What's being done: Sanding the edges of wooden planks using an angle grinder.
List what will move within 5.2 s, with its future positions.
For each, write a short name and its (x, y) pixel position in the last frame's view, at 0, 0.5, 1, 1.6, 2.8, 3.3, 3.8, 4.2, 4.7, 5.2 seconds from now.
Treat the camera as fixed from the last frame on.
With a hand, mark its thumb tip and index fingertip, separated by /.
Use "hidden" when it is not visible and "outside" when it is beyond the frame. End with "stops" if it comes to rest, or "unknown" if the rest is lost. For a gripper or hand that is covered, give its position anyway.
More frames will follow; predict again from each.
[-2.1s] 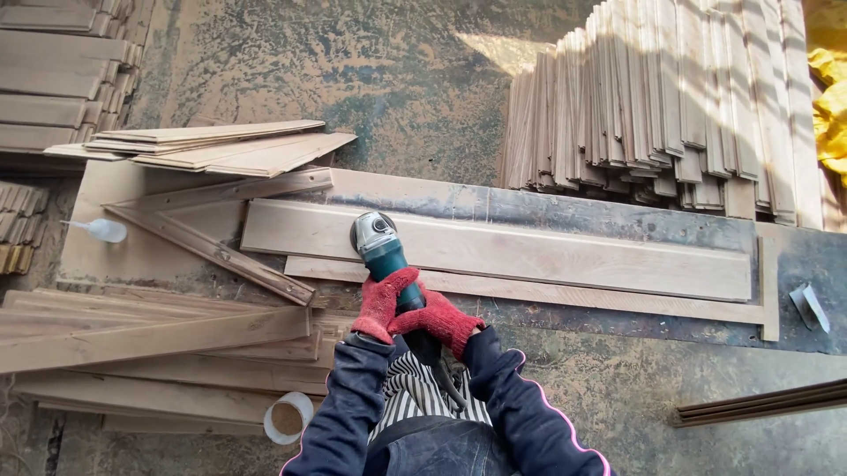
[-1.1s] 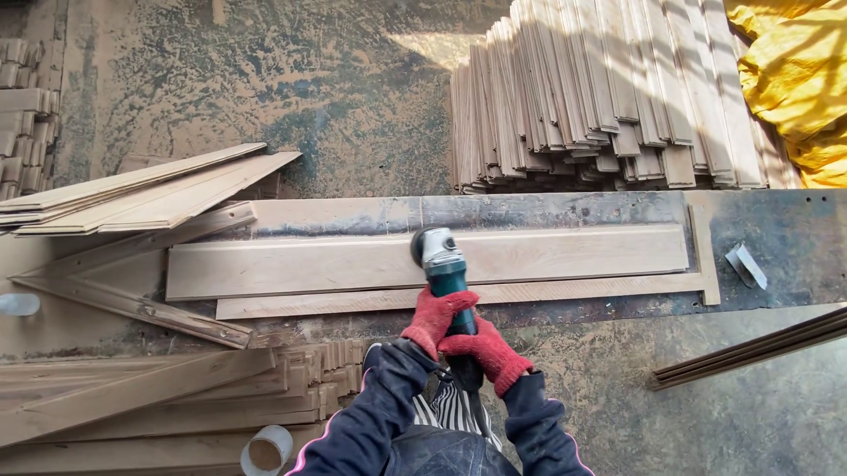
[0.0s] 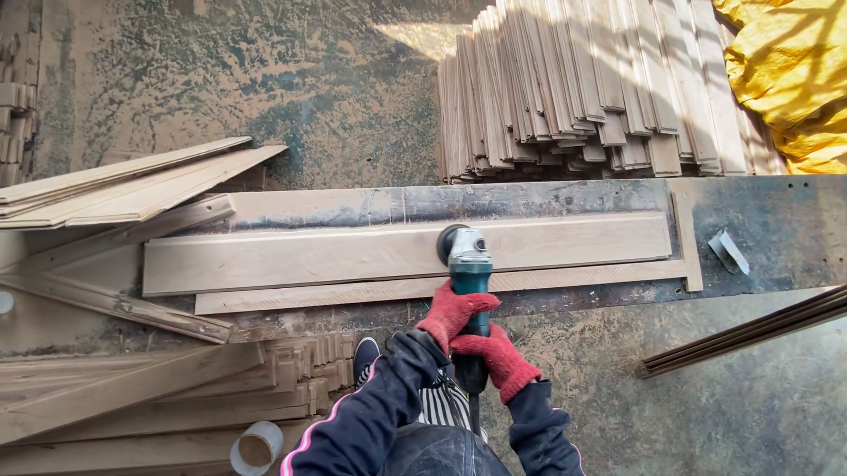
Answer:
teal angle grinder: (470, 286) (475, 283) (489, 286) (457, 284) (430, 281) (460, 282) (402, 289) (494, 278) (400, 295) (488, 294)
left hand: (494, 303)/(482, 290) (497, 300)/(484, 286) (510, 289)/(494, 277) (478, 290)/(467, 278) (454, 283)/(441, 273) (477, 287)/(466, 274) (424, 291)/(413, 280) (511, 287)/(497, 273) (424, 301)/(412, 289) (507, 303)/(493, 290)
right hand: (462, 345)/(460, 332) (465, 341)/(461, 332) (477, 342)/(483, 334) (453, 345)/(453, 335) (424, 341)/(427, 326) (469, 322)/(456, 313) (413, 336)/(402, 326) (491, 322)/(479, 318) (412, 344)/(401, 334) (491, 341)/(473, 343)

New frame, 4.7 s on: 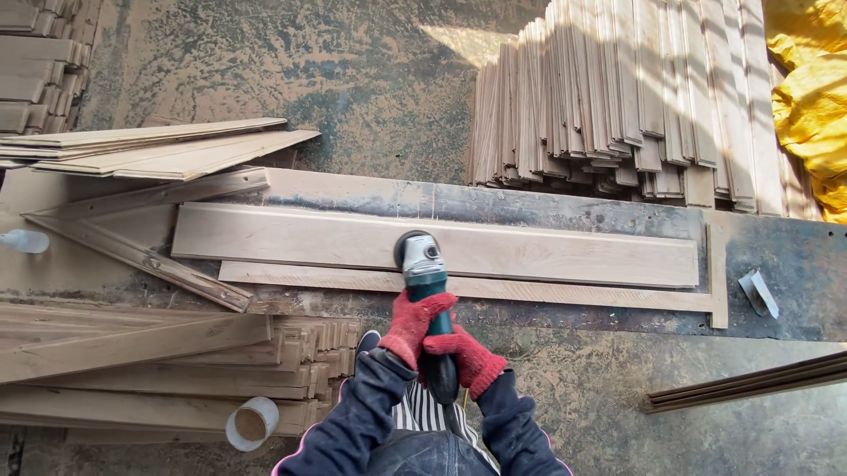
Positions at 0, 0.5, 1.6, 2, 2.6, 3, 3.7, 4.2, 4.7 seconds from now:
teal angle grinder: (427, 294) (515, 305) (627, 369) (507, 277) (471, 275) (491, 281) (499, 281) (396, 271) (456, 277)
long pale wooden plank: (437, 247) (437, 247) (457, 230) (440, 241) stops
left hand: (451, 302)/(439, 289) (536, 316)/(521, 301) (458, 215)/(450, 206) (509, 305)/(514, 288) (485, 286)/(480, 276) (503, 293)/(498, 284) (509, 293)/(504, 286) (416, 275)/(407, 269) (465, 288)/(461, 280)
right hand: (433, 343)/(423, 332) (513, 353)/(493, 352) (588, 409)/(583, 358) (502, 333)/(491, 306) (471, 313)/(461, 304) (490, 319)/(475, 315) (504, 315)/(491, 310) (402, 300)/(402, 295) (464, 310)/(452, 309)

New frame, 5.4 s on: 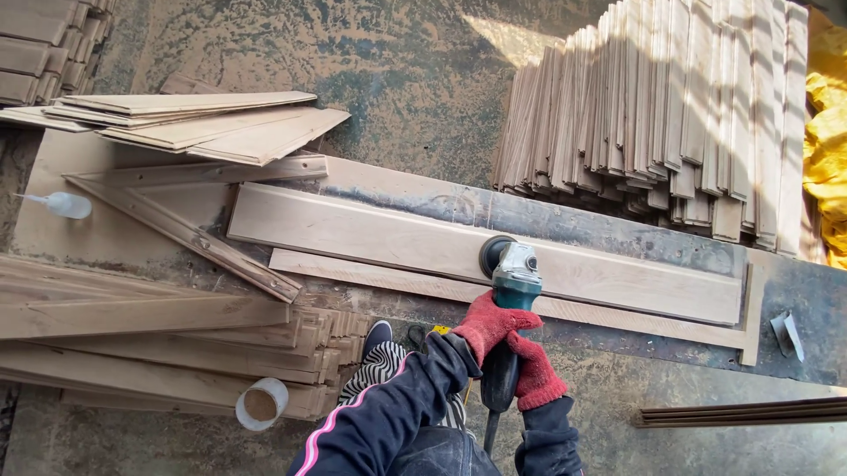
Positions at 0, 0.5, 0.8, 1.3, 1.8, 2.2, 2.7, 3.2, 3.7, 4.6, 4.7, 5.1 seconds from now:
teal angle grinder: (511, 304) (488, 307) (434, 291) (423, 279) (455, 287) (334, 280) (452, 292) (329, 266) (390, 273) (383, 279) (389, 280) (336, 281)
left hand: (531, 322)/(520, 307) (506, 323)/(496, 310) (450, 303)/(442, 293) (443, 285)/(431, 275) (482, 299)/(465, 284) (361, 278)/(349, 274) (464, 303)/(455, 293) (355, 269)/(345, 261) (410, 277)/(400, 267) (409, 277)/(396, 271) (410, 282)/(398, 274) (364, 277)/(353, 275)
right hand: (511, 338)/(498, 333) (494, 341)/(480, 338) (445, 325)/(432, 322) (421, 311)/(417, 304) (462, 317)/(455, 313) (336, 307)/(331, 307) (458, 323)/(447, 321) (316, 292)/(321, 288) (389, 301)/(387, 296) (379, 305)/(379, 301) (385, 308)/(384, 304) (330, 316)/(335, 308)

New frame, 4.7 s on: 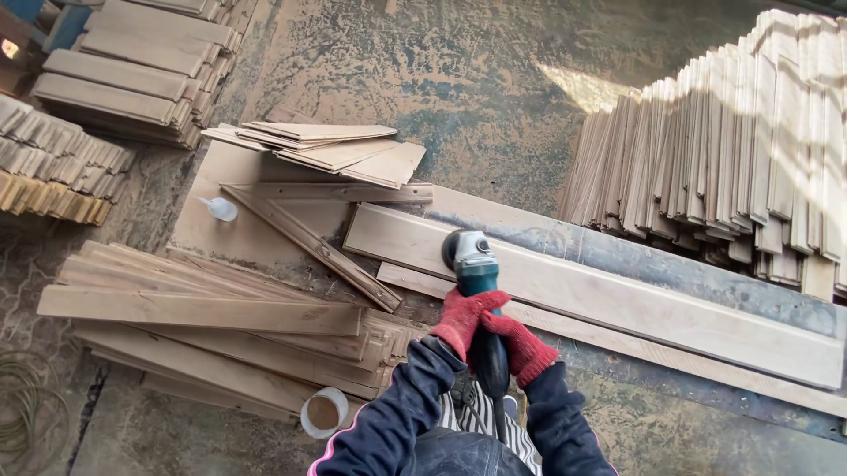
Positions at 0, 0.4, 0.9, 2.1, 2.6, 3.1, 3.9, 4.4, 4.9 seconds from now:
teal angle grinder: (479, 292) (432, 286) (637, 348) outside outside outside hidden hidden (727, 441)
long pale wooden plank: (582, 292) (582, 292) (582, 292) (650, 289) (802, 251) (693, 284) (560, 282) (587, 289) (559, 278)
left hand: (501, 296)/(485, 289) (458, 287)/(444, 284) (671, 374)/(646, 351) (624, 299)/(611, 281) outside (729, 305)/(681, 326) (573, 284)/(553, 289) (576, 298)/(564, 322) (373, 239)/(350, 215)
right hand: (477, 318)/(472, 316) (431, 318)/(431, 312) (609, 381)/(604, 367) outside outside outside unknown

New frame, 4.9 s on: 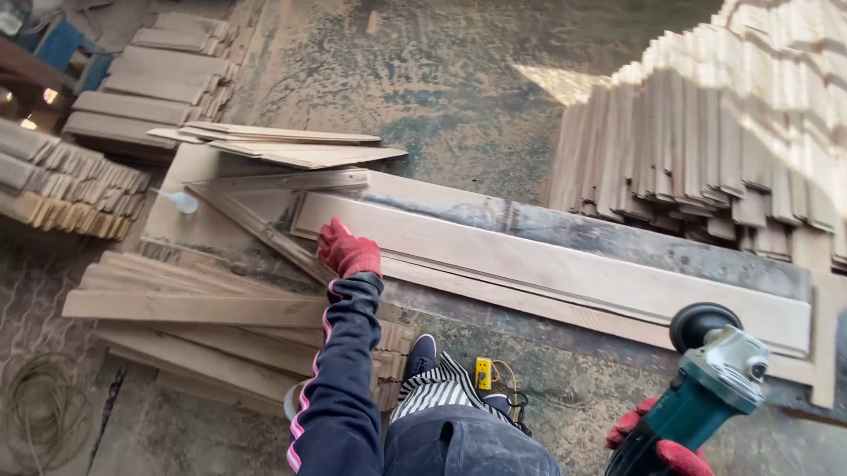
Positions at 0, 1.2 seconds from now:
teal angle grinder: (688, 407) (433, 256)
long pale wooden plank: (540, 268) (516, 244)
left hand: (362, 241)/(340, 221) (329, 222)/(310, 197)
right hand: (643, 434)/(626, 392) (427, 286)/(417, 276)

